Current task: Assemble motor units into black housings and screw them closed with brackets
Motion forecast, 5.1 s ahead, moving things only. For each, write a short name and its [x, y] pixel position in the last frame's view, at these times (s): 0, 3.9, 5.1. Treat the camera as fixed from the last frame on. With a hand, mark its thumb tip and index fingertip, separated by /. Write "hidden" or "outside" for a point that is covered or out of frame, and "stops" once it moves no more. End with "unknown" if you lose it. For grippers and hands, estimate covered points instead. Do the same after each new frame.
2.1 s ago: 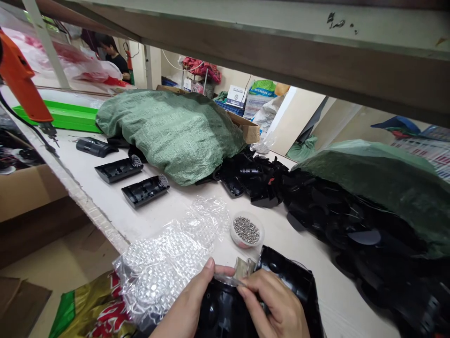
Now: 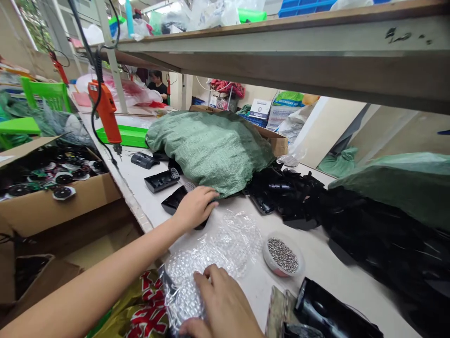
clear plastic bag of lenses: [207, 258] [200, 256] [220, 259]

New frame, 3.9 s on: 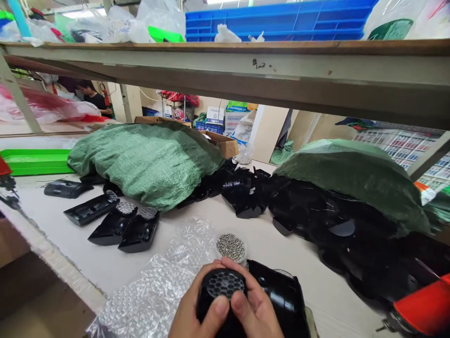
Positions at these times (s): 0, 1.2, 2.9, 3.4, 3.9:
black housing shell: hidden hidden hidden [228, 201] [261, 262]
clear plastic bag of lenses: [158, 282] [178, 276] [170, 275] stops

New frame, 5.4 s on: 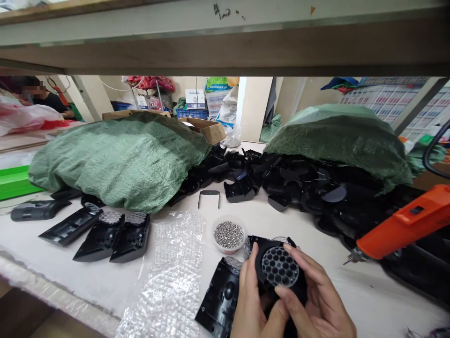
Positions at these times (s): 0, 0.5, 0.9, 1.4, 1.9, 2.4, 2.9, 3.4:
black housing shell: [276, 277] [269, 290] [174, 305] [77, 320] [100, 278] [89, 287] stops
clear honeycomb lens: [280, 268] [277, 280] [192, 277] [111, 274] [118, 250] stops
clear plastic bag of lenses: [169, 274] [169, 274] [169, 274] [171, 286] [175, 284] [173, 276] [166, 292] [167, 297]
left hand: [283, 291]/[256, 247] [294, 321]/[263, 253] unknown

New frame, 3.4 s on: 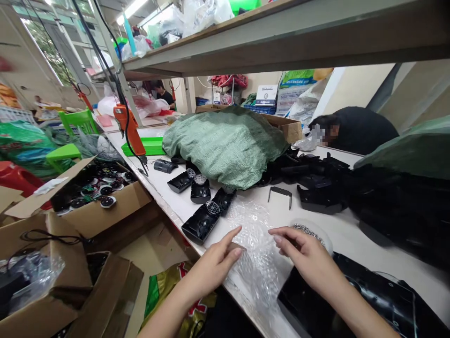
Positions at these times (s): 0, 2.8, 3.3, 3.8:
black housing shell: [304, 302] [304, 302] [304, 302] [316, 300]
black housing shell with lens: [367, 334] [367, 334] [367, 334] outside

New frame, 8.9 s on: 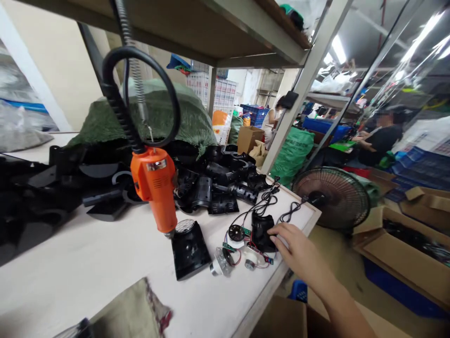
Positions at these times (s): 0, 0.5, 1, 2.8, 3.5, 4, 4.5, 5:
black housing shell: [262, 231] [248, 196] [215, 230] stops
motor unit with LED disc and wires: [222, 262] [222, 262] [224, 260] [247, 299] outside [134, 332] outside outside
right hand: [274, 238]/[267, 236] [255, 203]/[252, 205] [280, 235]/[261, 234] [356, 247]/[351, 235] outside outside outside outside

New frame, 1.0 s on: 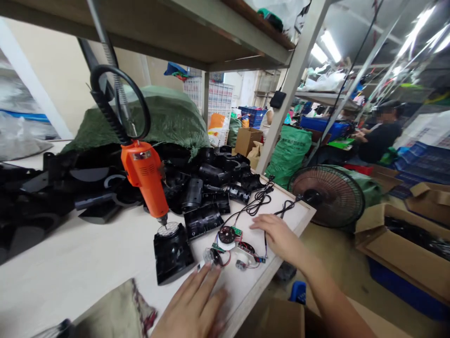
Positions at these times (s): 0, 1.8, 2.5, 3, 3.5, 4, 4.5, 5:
motor unit with LED disc and wires: [212, 260] [228, 298] outside [112, 333] outside outside outside outside
left hand: [216, 320]/[227, 297] [234, 322]/[236, 268] outside outside outside outside outside outside
right hand: [268, 234]/[249, 233] [337, 243]/[332, 231] outside outside outside outside outside outside

